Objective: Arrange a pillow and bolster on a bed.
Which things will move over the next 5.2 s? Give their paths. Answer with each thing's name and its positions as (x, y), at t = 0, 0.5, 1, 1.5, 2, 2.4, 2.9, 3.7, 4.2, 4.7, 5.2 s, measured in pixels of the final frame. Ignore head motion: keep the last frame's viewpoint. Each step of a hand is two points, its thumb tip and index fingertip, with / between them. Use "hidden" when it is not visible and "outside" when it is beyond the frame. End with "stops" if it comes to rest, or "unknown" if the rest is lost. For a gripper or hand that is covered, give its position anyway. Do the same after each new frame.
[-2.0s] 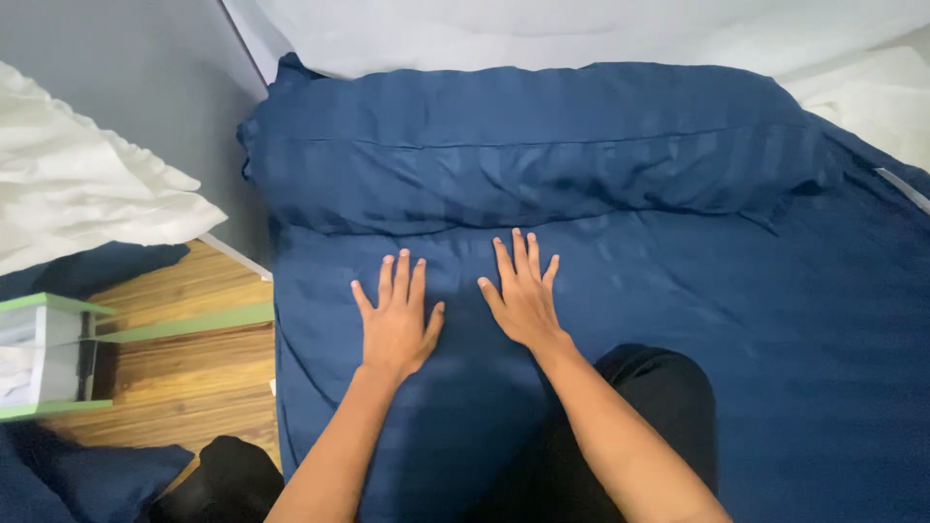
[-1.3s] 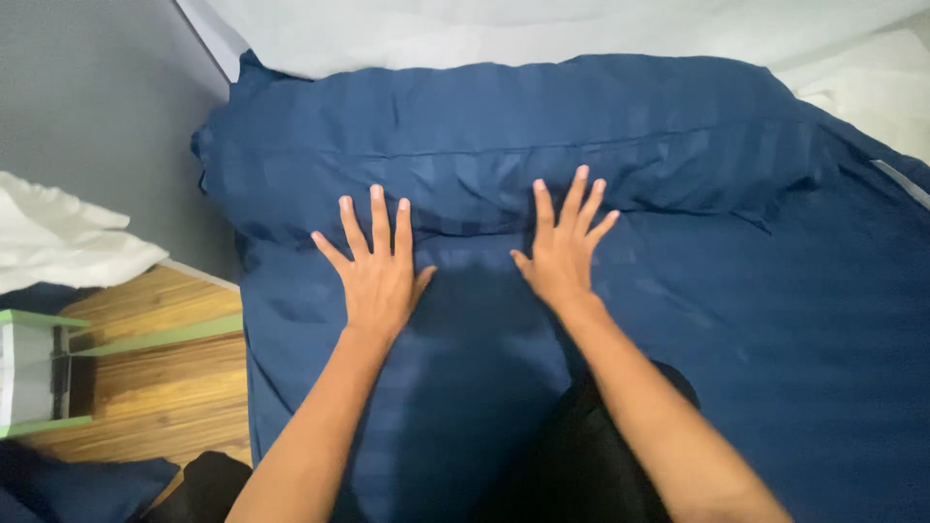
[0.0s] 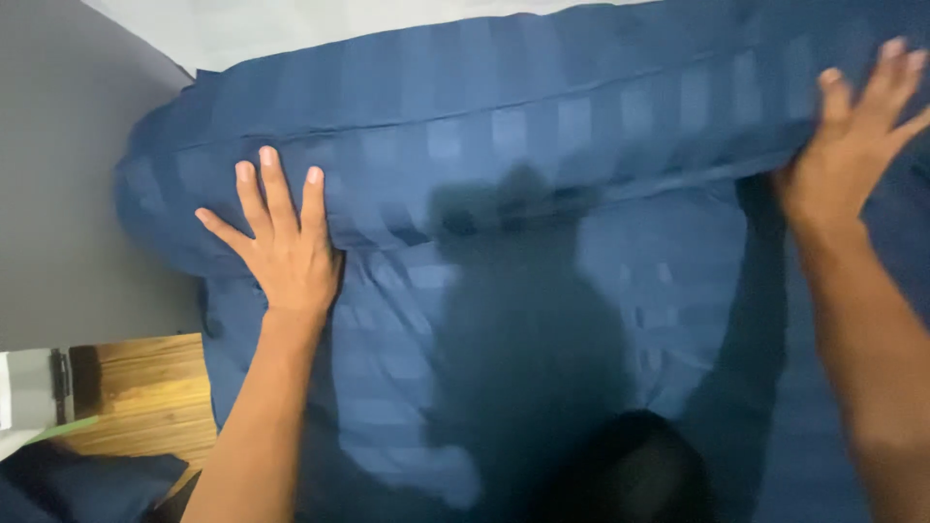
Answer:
navy blue striped bolster: (516, 128) (513, 109) (524, 93) (532, 85) stops
left hand: (309, 212)/(314, 175) (377, 258)/(278, 157) (442, 226)/(385, 76) (415, 259)/(345, 136) (374, 322)/(303, 230) (287, 407)/(200, 316) outside outside outside outside outside
right hand: (791, 149)/(834, 89) (712, 192)/(796, 101) (537, 195)/(544, 38) (484, 222)/(489, 111) (411, 285)/(408, 189) (360, 369)/(346, 256) outside/(127, 413) outside outside outside outside

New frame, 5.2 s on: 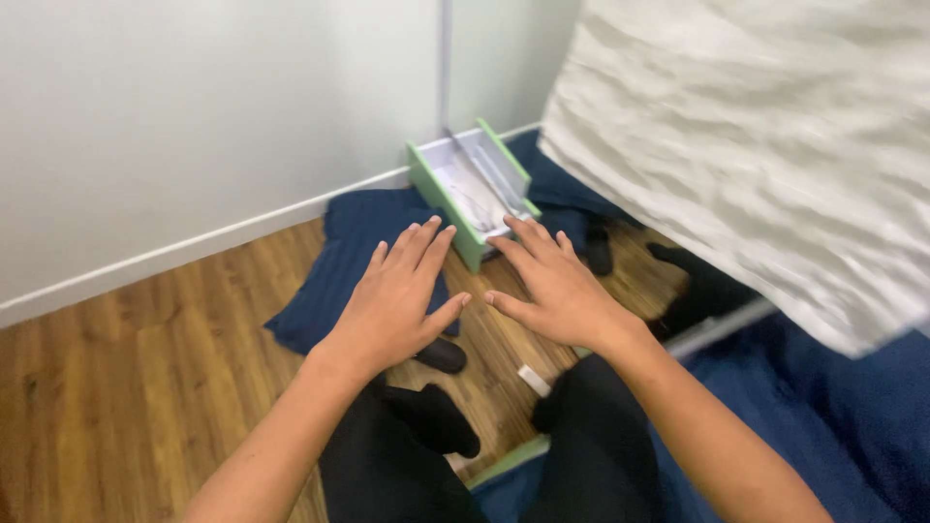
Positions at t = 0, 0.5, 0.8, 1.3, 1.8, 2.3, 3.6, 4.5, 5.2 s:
navy blue striped pillow: (356, 269) (356, 269) (356, 269) (356, 269) (356, 269) (356, 269) (356, 269) (284, 252) (278, 278)
left hand: (463, 299)/(445, 230) (330, 335)/(288, 276) (248, 379)/(183, 336) (213, 412)/(147, 380) (212, 410)/(153, 382) (229, 387)/(177, 360) (288, 298)/(252, 287) (290, 283)/(287, 284) (283, 308)/(264, 303)
right hand: (491, 301)/(493, 238) (367, 320)/(354, 259) (301, 348)/(285, 291) (260, 380)/(244, 330) (256, 370)/(239, 323) (277, 338)/(265, 294) (313, 281)/(308, 250) (320, 247)/(319, 242) (310, 273)/(299, 254)

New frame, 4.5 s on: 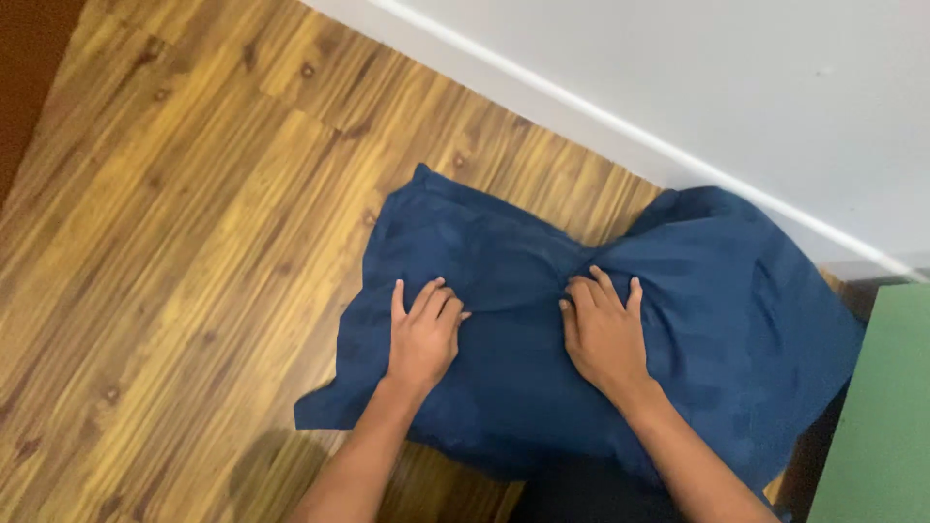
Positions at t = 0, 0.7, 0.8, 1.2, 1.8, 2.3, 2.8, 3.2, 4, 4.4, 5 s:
navy blue striped pillow: (523, 327) (467, 328) (466, 322) (470, 338) (470, 338) (465, 367) (294, 470) outside outside outside outside
left hand: (465, 313)/(459, 308) (421, 345)/(399, 299) (427, 354)/(398, 302) (435, 360)/(398, 311) (413, 353)/(397, 318) (397, 363)/(390, 369) outside outside unknown
right hand: (564, 303)/(569, 288) (506, 316)/(514, 259) (522, 318)/(532, 267) (530, 324)/(542, 275) (530, 336)/(538, 296) (539, 333)/(531, 315) (425, 399)/(400, 401) outside unknown

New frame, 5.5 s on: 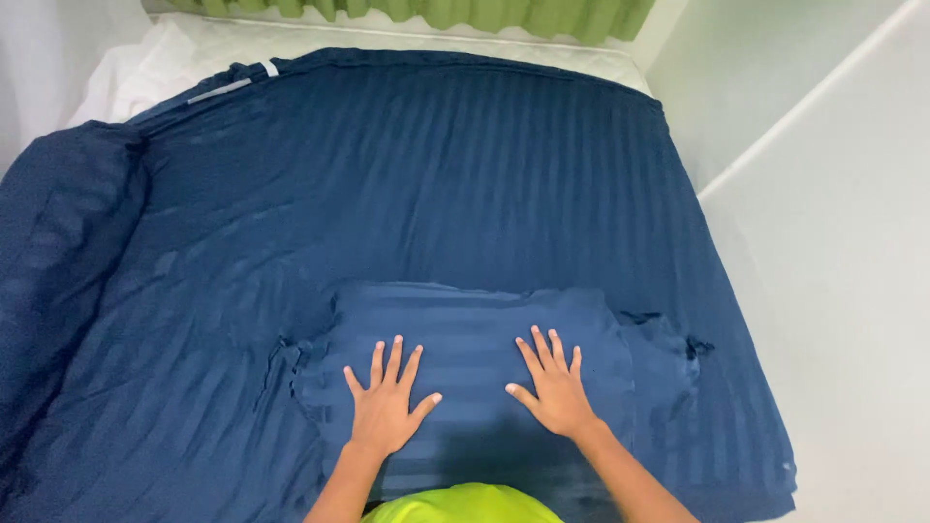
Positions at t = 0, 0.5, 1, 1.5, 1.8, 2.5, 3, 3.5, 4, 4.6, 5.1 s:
navy blue striped pillow: (472, 385) (461, 390) (461, 390) (461, 390) (461, 390) (445, 396) (323, 347) (183, 437) (212, 450) (215, 447) (116, 448)
left hand: (438, 397)/(419, 345) (433, 390)/(415, 348) (434, 390)/(416, 349) (400, 409)/(391, 367) (393, 416)/(383, 376) (351, 414)/(355, 406) (218, 441)/(216, 442) outside outside/(83, 518) outside outside
right hand: (508, 388)/(521, 340) (499, 388)/(513, 344) (500, 386)/(513, 341) (505, 387)/(514, 344) (494, 388)/(506, 346) (509, 366)/(506, 356) (410, 308)/(402, 307) (243, 348)/(221, 348) (222, 376)/(154, 371) (216, 358)/(195, 354) (155, 316)/(131, 321)

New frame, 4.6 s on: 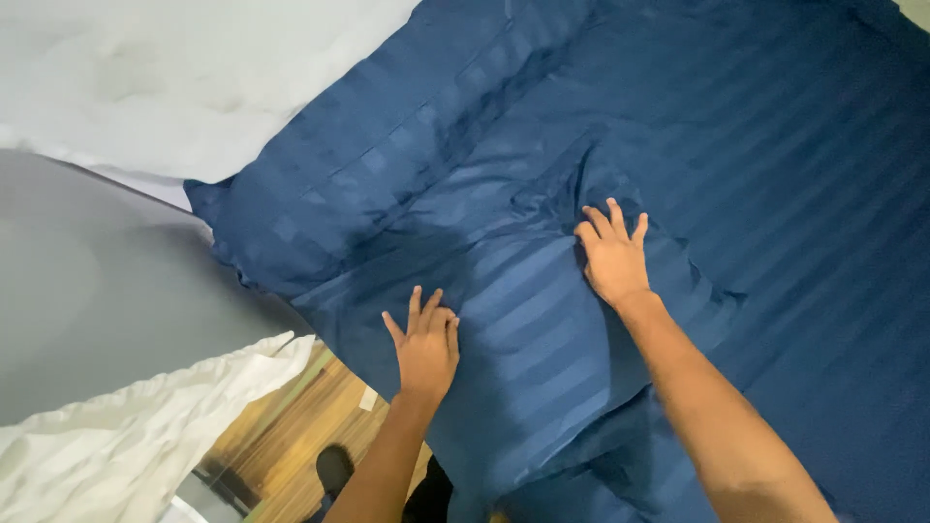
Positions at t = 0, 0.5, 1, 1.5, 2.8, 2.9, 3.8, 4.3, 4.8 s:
navy blue striped pillow: (509, 305) (488, 262) (428, 189) (433, 175) (455, 202) (455, 202) (455, 202) (468, 228) (457, 218)
left hand: (452, 321)/(449, 320) (450, 322)/(452, 326) (430, 256)/(413, 230) (452, 309)/(425, 241) (475, 291)/(425, 224) (476, 295)/(426, 227) (514, 215)/(457, 179) (455, 235)/(394, 204) (466, 222)/(400, 188)
right hand: (593, 250)/(579, 232) (644, 199)/(631, 191) (519, 168)/(522, 106) (489, 294)/(473, 210) (533, 287)/(562, 203) (548, 292)/(576, 207) (572, 115)/(551, 81) outside (540, 98)/(522, 53)

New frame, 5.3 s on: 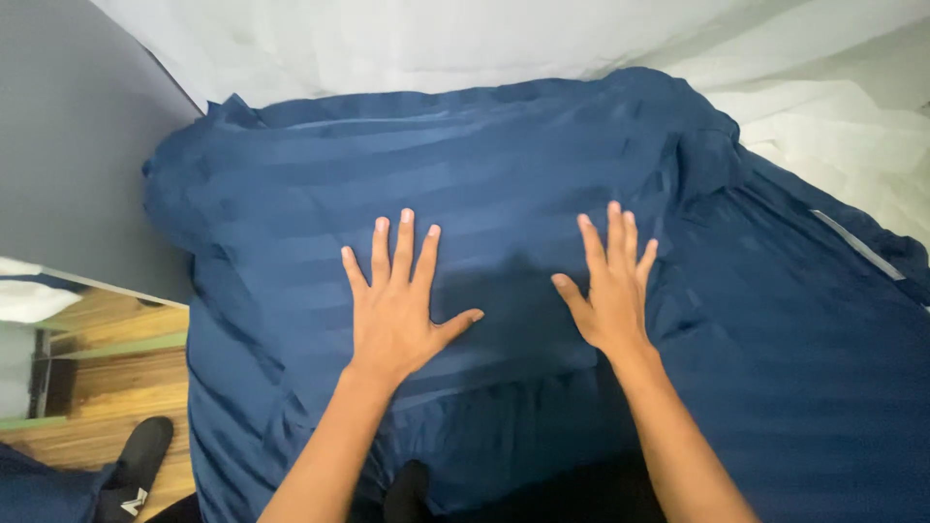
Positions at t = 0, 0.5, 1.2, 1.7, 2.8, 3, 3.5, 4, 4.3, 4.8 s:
navy blue striped pillow: (458, 240) (465, 236) (467, 241) (476, 240) (480, 240) (480, 240) (471, 234) (469, 232) (470, 233) (472, 225)
left hand: (478, 317)/(431, 228) (497, 359)/(465, 266) (501, 348)/(475, 274) (558, 350)/(580, 309) (519, 363)/(503, 275) (507, 368)/(476, 274) (467, 384)/(441, 299) (400, 396)/(405, 327) (383, 378)/(397, 317) (371, 388)/(373, 325)
right hand: (554, 276)/(587, 218) (564, 288)/(593, 239) (650, 281)/(652, 272) (669, 303)/(679, 281) (533, 331)/(567, 258) (531, 364)/(564, 262) (524, 358)/(549, 285) (513, 354)/(523, 302) (503, 344)/(520, 301) (545, 342)/(553, 290)

